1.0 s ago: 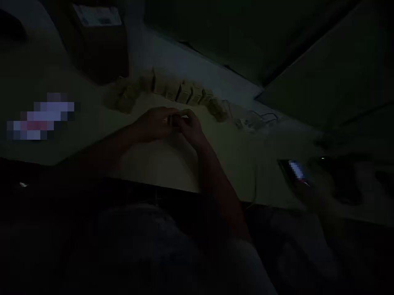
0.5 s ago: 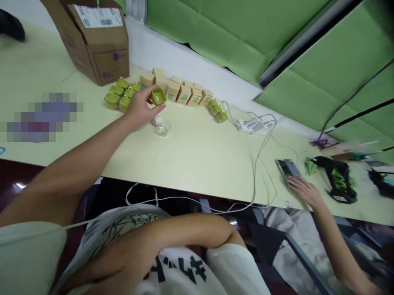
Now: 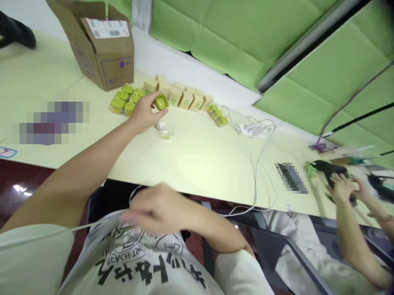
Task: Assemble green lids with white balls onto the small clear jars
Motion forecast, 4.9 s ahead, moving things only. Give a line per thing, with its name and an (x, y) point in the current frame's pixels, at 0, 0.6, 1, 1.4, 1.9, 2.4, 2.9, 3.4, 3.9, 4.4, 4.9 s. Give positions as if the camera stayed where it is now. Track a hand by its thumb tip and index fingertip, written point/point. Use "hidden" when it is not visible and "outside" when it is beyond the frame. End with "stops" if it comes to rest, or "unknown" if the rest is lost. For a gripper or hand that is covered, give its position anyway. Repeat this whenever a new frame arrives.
green square lid with loop: (161, 102) (158, 101) (166, 109) (169, 113) (171, 116) stops
white ball: (161, 125) (171, 114) (181, 117) (184, 113) (181, 114) (179, 117) stops
left hand: (161, 107)/(157, 101) (164, 109)/(160, 91) (168, 118)/(171, 102) (170, 122)/(175, 106) (171, 124)/(177, 110) (172, 125)/(177, 111) (170, 126)/(177, 113) (172, 129)/(177, 117) stops
right hand: (139, 179)/(144, 190) (166, 117)/(167, 108) (182, 110)/(180, 109) (179, 111)/(181, 108) (178, 114)/(178, 113) (176, 116)/(174, 113) (174, 118)/(171, 114) (174, 120)/(168, 117) (176, 119)/(171, 115) stops

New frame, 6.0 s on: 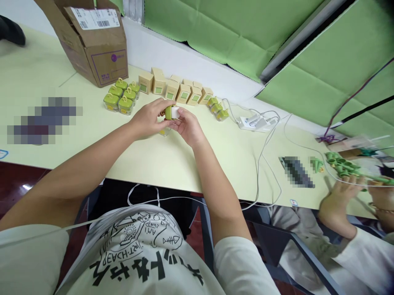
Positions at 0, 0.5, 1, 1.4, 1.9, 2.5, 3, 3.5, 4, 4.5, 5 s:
green square lid with loop: (169, 112) (169, 113) (171, 112) (170, 111) (174, 109) (173, 105) (168, 119) (166, 123) (164, 125) (164, 127) (159, 112)
white ball: (175, 112) (176, 114) (176, 114) (174, 111) (170, 102) hidden hidden hidden hidden hidden hidden
small clear jar: (164, 131) (164, 131) (164, 131) (164, 131) (164, 131) (164, 131) (164, 131) (164, 131) (164, 131) (164, 132) (158, 116)
thin wooden toothpick: hidden hidden hidden hidden hidden hidden hidden hidden (166, 118) (167, 116) (181, 122)
left hand: (171, 123)/(176, 106) (170, 123)/(177, 109) (170, 125)/(178, 110) (171, 124)/(177, 108) (175, 114)/(174, 97) (170, 97)/(170, 104) (163, 103)/(163, 105) (162, 115)/(165, 111) (165, 121)/(167, 114) (168, 127)/(171, 115) (162, 118)/(164, 112)
right hand: (178, 103)/(169, 110) (168, 114)/(167, 110) (164, 117)/(166, 108) (164, 117)/(168, 106) (171, 112)/(171, 104) (176, 108)/(175, 110) (169, 110)/(173, 117) (164, 114)/(170, 121) (163, 119)/(168, 124) (165, 118)/(168, 123) (171, 113)/(172, 118)

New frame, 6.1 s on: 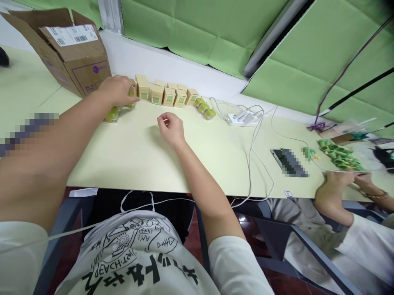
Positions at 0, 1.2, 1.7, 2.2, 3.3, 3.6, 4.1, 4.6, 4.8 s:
green square lid with loop: (209, 113) (209, 113) hidden hidden (175, 121) (173, 121) (169, 119) (166, 115) (166, 115)
white ball: hidden hidden hidden hidden (171, 121) (168, 122) (164, 118) stops
small clear jar: (210, 116) (210, 116) hidden hidden (154, 122) hidden hidden hidden hidden
left hand: (149, 99)/(134, 89) (157, 210)/(158, 215) (158, 214)/(156, 211) (171, 129)/(169, 117) (159, 128)/(159, 113) (165, 129)/(168, 113) (164, 125)/(168, 110) (165, 119)/(165, 114) (164, 119)/(163, 114)
right hand: (159, 117)/(159, 121) (177, 111)/(177, 117) unknown

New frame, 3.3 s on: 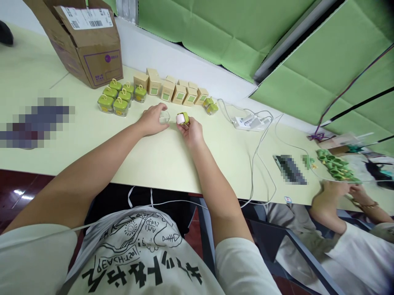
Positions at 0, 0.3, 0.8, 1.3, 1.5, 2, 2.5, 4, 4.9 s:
green square lid with loop: (186, 119) (183, 119) (181, 117) (180, 112) (180, 113) (177, 126) (175, 127) (178, 127) (174, 128)
white ball: (180, 119) (177, 119) (175, 115) (174, 114) (173, 114) (174, 119) (173, 119) (176, 120) hidden
thin wooden toothpick: hidden hidden hidden (181, 115) (180, 115) (178, 118) (178, 118) (176, 115) (170, 118)
left hand: (167, 125)/(168, 110) (175, 126)/(179, 110) (175, 122)/(180, 108) (176, 116)/(176, 111) (175, 116)/(175, 111) (175, 121)/(175, 116) (175, 122)/(173, 117) (183, 125)/(179, 121) (185, 123)/(178, 122)
right hand: (186, 117)/(185, 116) (182, 119)/(180, 116) (179, 109)/(179, 111) (176, 111)/(180, 106) (175, 110)/(178, 106) (173, 119)/(176, 114) (173, 118)/(178, 117) (179, 124)/(178, 116) (173, 130)/(177, 120)

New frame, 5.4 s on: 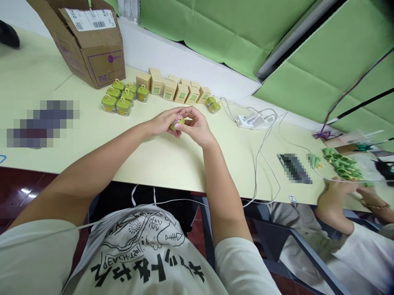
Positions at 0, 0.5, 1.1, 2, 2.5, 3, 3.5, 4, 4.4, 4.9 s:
green square lid with loop: (179, 124) (177, 124) (179, 123) (188, 116) (185, 120) (185, 121) (185, 120) (174, 135) (178, 148) (179, 126)
left hand: (184, 119)/(191, 112) (181, 118)/(188, 115) (181, 113)/(186, 113) (168, 89)/(168, 100) (178, 124)/(175, 122) (168, 130)/(171, 126) (170, 122)/(174, 117) (170, 122)/(175, 120) (188, 141)/(186, 136) (182, 133)/(185, 132)
right hand: (175, 127)/(180, 116) (174, 129)/(179, 118) (176, 123)/(179, 113) (195, 104)/(189, 107) (189, 106)/(186, 111) (187, 107)/(185, 112) (187, 106)/(185, 112) (178, 113)/(178, 114) (181, 112)/(181, 118) (184, 111)/(183, 116)

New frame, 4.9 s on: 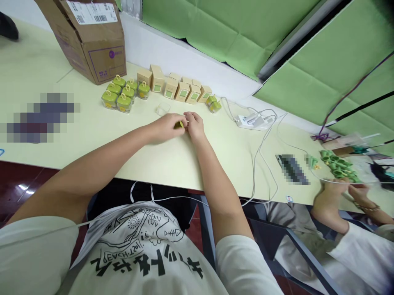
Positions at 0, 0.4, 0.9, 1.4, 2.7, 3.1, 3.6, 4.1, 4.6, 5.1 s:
green square lid with loop: (180, 125) (168, 115) (167, 114) (167, 116) (168, 116) (172, 113) (174, 114) (176, 113) (183, 108) (187, 114)
left hand: (183, 131)/(186, 130) (176, 108)/(175, 111) (174, 100)/(173, 109) (174, 103)/(174, 111) (175, 101)/(175, 109) (174, 98)/(177, 105) (174, 117)/(179, 108) (173, 116)/(178, 108) (176, 113)/(175, 109) (171, 120)/(173, 114)
right hand: (185, 109)/(183, 115) (172, 116)/(174, 114) (169, 117)/(170, 116) (168, 118)/(168, 117) (170, 115)/(171, 117) (174, 110)/(177, 115) (166, 122)/(171, 107) (169, 121)/(175, 107) (175, 114)/(185, 101) (181, 116)/(188, 113)

